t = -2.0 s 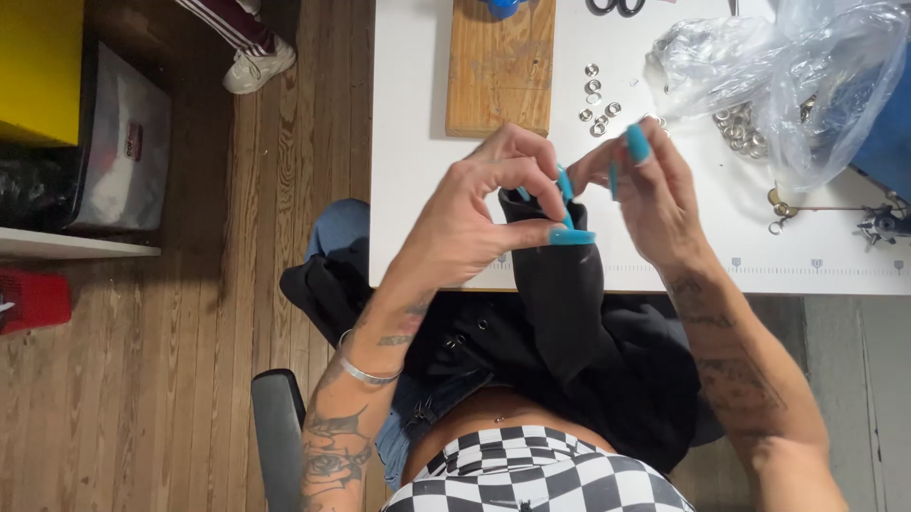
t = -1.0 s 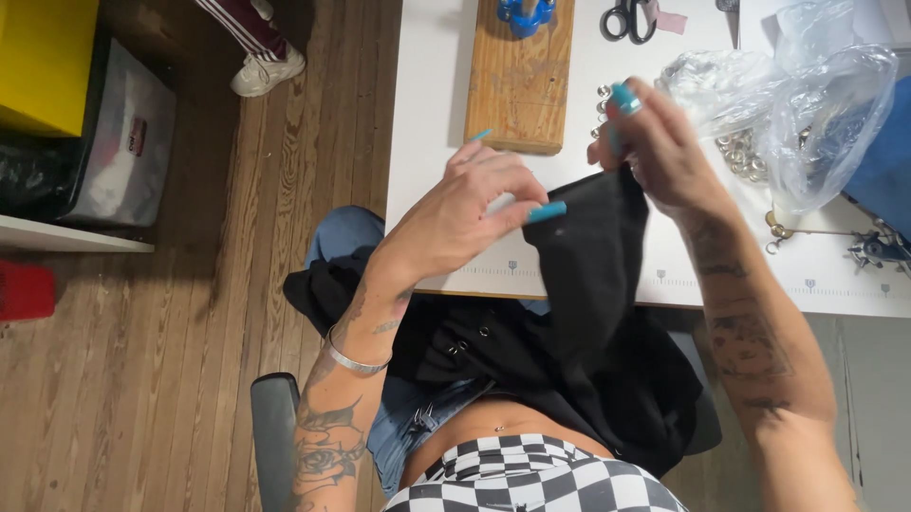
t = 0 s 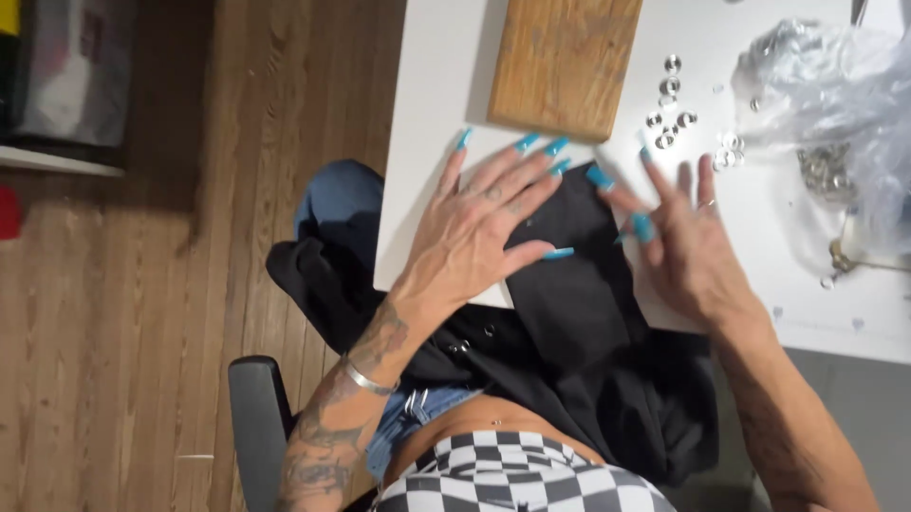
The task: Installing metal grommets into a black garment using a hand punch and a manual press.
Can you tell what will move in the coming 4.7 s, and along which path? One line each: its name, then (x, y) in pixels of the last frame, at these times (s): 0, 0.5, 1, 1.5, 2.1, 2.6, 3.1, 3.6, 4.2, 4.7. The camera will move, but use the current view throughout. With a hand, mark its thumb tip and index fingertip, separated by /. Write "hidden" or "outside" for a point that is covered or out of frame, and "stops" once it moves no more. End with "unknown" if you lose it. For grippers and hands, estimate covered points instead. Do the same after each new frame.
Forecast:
black garment: (576, 344) (574, 338) (563, 346) (565, 354) (564, 357) (565, 357) (570, 347) (574, 347) (568, 356) (565, 373)
left hand: (552, 247)/(559, 174) (547, 253)/(548, 180) (529, 253)/(530, 182) (529, 253)/(529, 183) (529, 254)/(532, 186) (545, 243)/(542, 181) (551, 253)/(550, 183) (547, 258)/(544, 189) (543, 265)/(541, 189) (479, 237)/(460, 203)
right hand: (640, 222)/(645, 165) (689, 213)/(674, 242) (574, 211)/(585, 223) (575, 199)/(584, 222) (576, 208)/(581, 221) (592, 201)/(605, 230) (579, 205)/(589, 219) (579, 199)/(586, 214) (631, 184)/(625, 202) (811, 207)/(792, 244)

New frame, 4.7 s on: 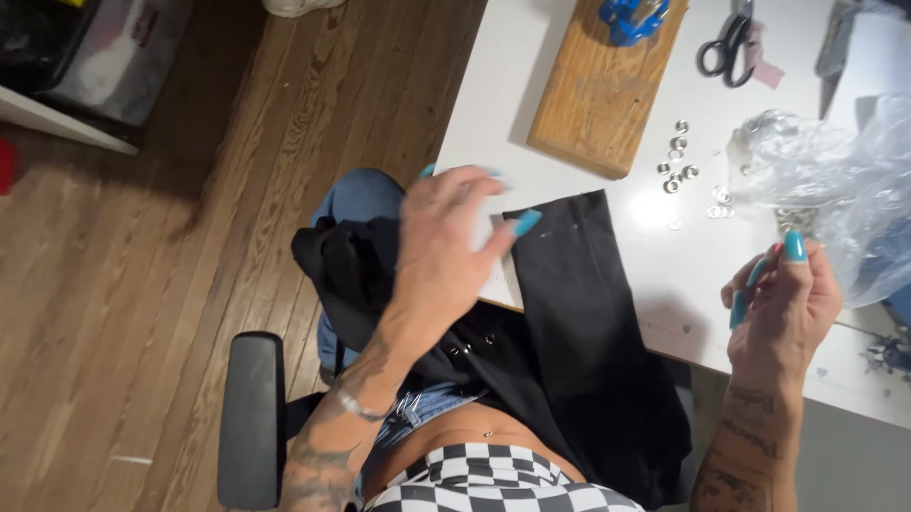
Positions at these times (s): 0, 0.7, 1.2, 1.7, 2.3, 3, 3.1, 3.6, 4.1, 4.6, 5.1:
black garment: (581, 353) (643, 377) (651, 422) (672, 437) (677, 404) (589, 337) (596, 330) (588, 334) (590, 347) (591, 347) (584, 340)
left hand: (518, 224)/(507, 191) (629, 279)/(620, 276) (627, 297)/(617, 287) (672, 318)/(673, 309) (647, 268)/(631, 259) (541, 203)/(533, 193) (543, 205)/(537, 179) (561, 251)/(579, 183) (559, 262)/(577, 187) (556, 264)/(574, 186) (561, 253)/(573, 197)
right hand: (792, 240)/(775, 270) (759, 224)/(703, 224) (763, 235)/(713, 260) (849, 256)/(791, 272) (864, 170)/(801, 199) (615, 275)/(609, 286) (627, 273)/(618, 287) (604, 251)/(609, 258) (637, 239)/(652, 186) (605, 240)/(604, 242) (651, 227)/(636, 252)

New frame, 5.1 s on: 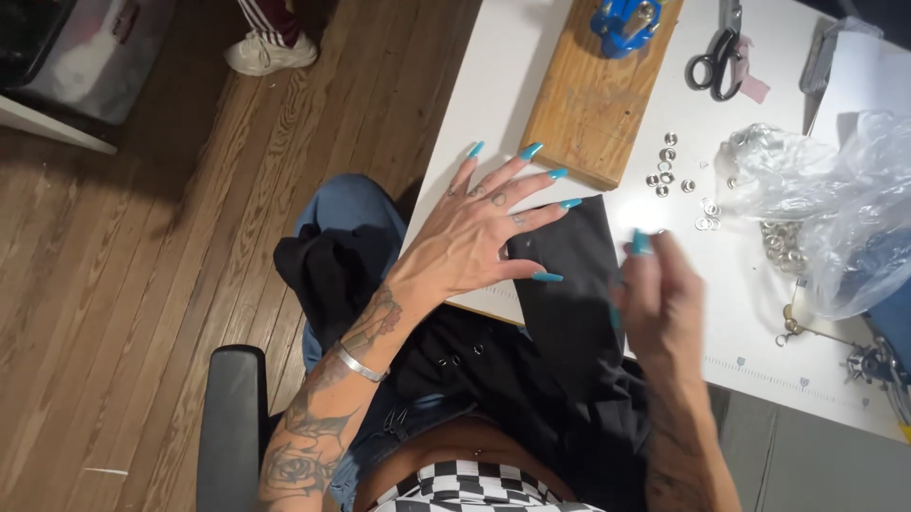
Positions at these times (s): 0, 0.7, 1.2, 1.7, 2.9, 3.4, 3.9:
left hand: (550, 270)/(562, 214) (534, 268)/(552, 207) (533, 269)/(549, 204) (528, 267)/(544, 207) (540, 262)/(552, 212) (538, 265)/(550, 212) (538, 269)/(549, 218)
right hand: (639, 246)/(624, 271) (574, 234)/(580, 248) (584, 218)/(574, 238) (569, 223)/(572, 249) (563, 231)/(572, 246) stops

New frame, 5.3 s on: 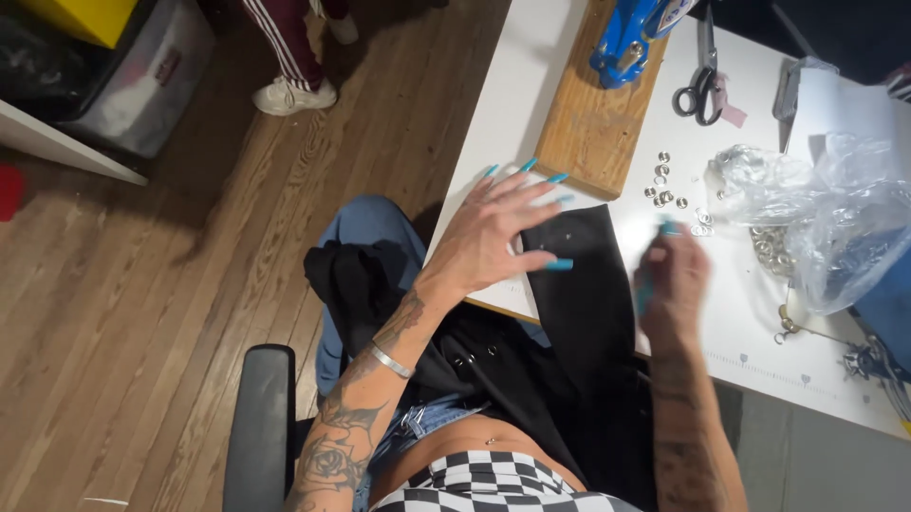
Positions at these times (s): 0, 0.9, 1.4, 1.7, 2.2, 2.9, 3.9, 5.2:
black garment: (576, 356) (603, 348) (585, 349) (597, 353) (653, 381) (665, 415) (578, 356) (540, 332)
left hand: (557, 262)/(566, 206) (573, 212)/(578, 201) (577, 248)/(574, 223) (575, 254)/(596, 250) (667, 364)/(676, 354) (659, 396)/(649, 374) (506, 235)/(510, 213) (520, 270)/(539, 208)
right hand: (672, 227)/(662, 247) (738, 244)/(708, 259) (712, 254)/(686, 289) (703, 258)/(675, 284) (756, 310)/(733, 314) (846, 313)/(769, 365) (616, 314)/(606, 319) (570, 258)/(573, 265)

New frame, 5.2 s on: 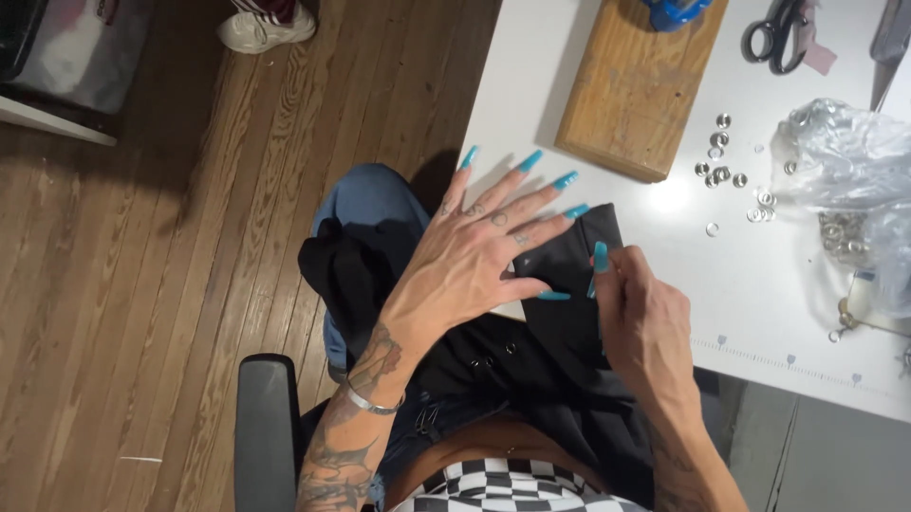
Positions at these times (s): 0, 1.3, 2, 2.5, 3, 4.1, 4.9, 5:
black garment: (569, 363) (566, 372) (571, 379) (590, 385) (621, 390) (563, 392) (567, 392) (568, 397)
left hand: (546, 286)/(572, 215) (547, 280)/(568, 217) (543, 284)/(576, 217) (549, 262)/(556, 215) (582, 251)/(582, 239) (538, 305)/(536, 245) stops
right hand: (606, 271)/(610, 278) (578, 254)/(587, 269) (582, 264)/(588, 272) (758, 280)/(765, 290) (776, 268)/(774, 295) (567, 264)/(577, 275) (570, 268)/(577, 278) (568, 274)/(579, 277)

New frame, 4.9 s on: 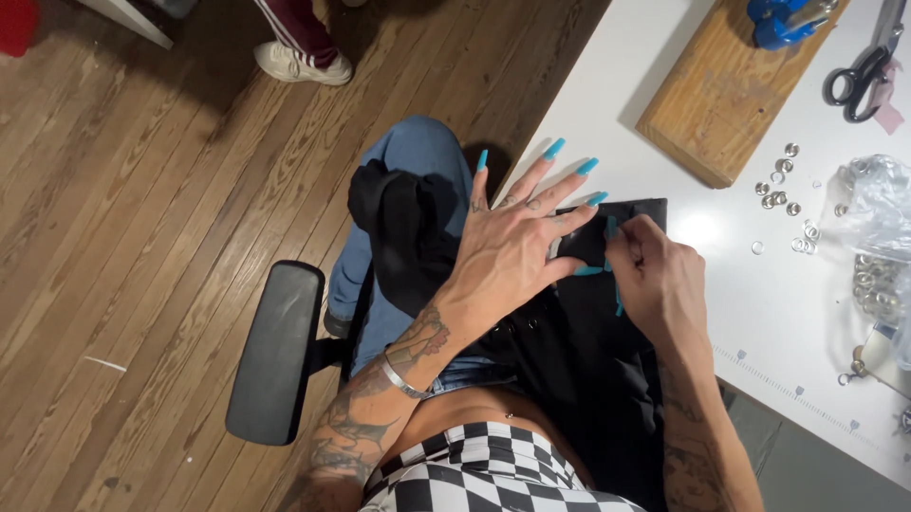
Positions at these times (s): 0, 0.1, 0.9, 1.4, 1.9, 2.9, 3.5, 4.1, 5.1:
black garment: (591, 356) (590, 362) (637, 335) (606, 330) (596, 334) (613, 359) (629, 370) (670, 401) (788, 470)
left hand: (582, 270)/(593, 212) (580, 272)/(594, 212) (644, 255)/(672, 205) (620, 263)/(655, 198) (613, 268)/(649, 200) (598, 244)/(603, 189) (614, 264)/(612, 244) (700, 284)/(709, 254) (893, 404)/(889, 410)
right hand: (619, 241)/(622, 252) (614, 247)/(624, 253) (687, 259)/(686, 278) (652, 238)/(672, 261) (650, 242)/(659, 250) (763, 291)/(765, 307) (694, 305)/(716, 263) (710, 316)/(699, 287) outside

